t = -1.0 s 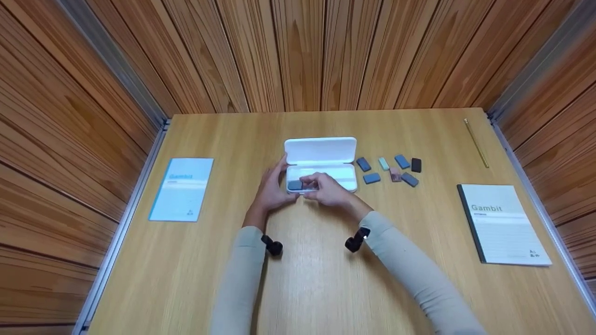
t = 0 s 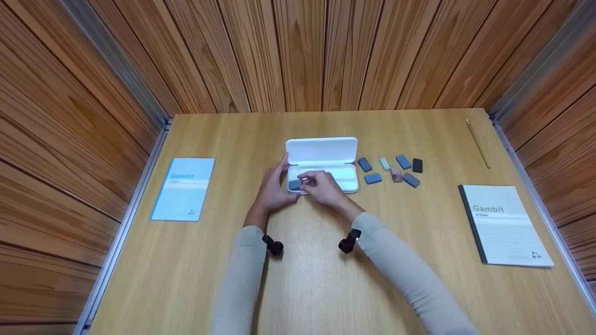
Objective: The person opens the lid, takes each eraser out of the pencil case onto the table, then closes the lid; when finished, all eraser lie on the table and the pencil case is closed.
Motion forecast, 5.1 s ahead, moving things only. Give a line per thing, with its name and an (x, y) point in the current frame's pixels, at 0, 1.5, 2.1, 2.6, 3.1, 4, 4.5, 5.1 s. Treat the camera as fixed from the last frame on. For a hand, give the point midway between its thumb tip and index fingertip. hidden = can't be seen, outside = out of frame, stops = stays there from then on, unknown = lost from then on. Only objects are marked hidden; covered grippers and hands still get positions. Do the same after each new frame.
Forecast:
blue-gray eraser: (295, 185) (332, 175) (367, 172) (387, 183) stops
right hand: (302, 183) (342, 173) (377, 168) (394, 177) (393, 182) (390, 175) (375, 162) (363, 147)

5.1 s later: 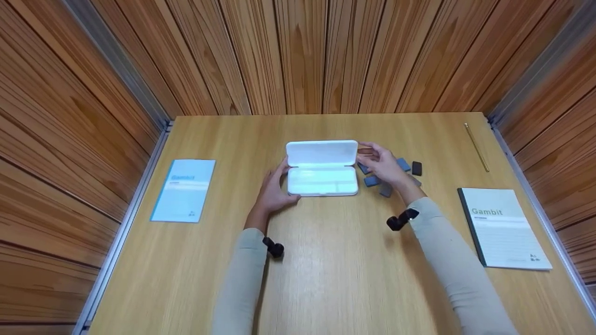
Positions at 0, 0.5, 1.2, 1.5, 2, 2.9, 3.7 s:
right hand: (362, 150) (360, 151) (358, 164) (355, 171) (351, 177) (349, 185) (349, 186)

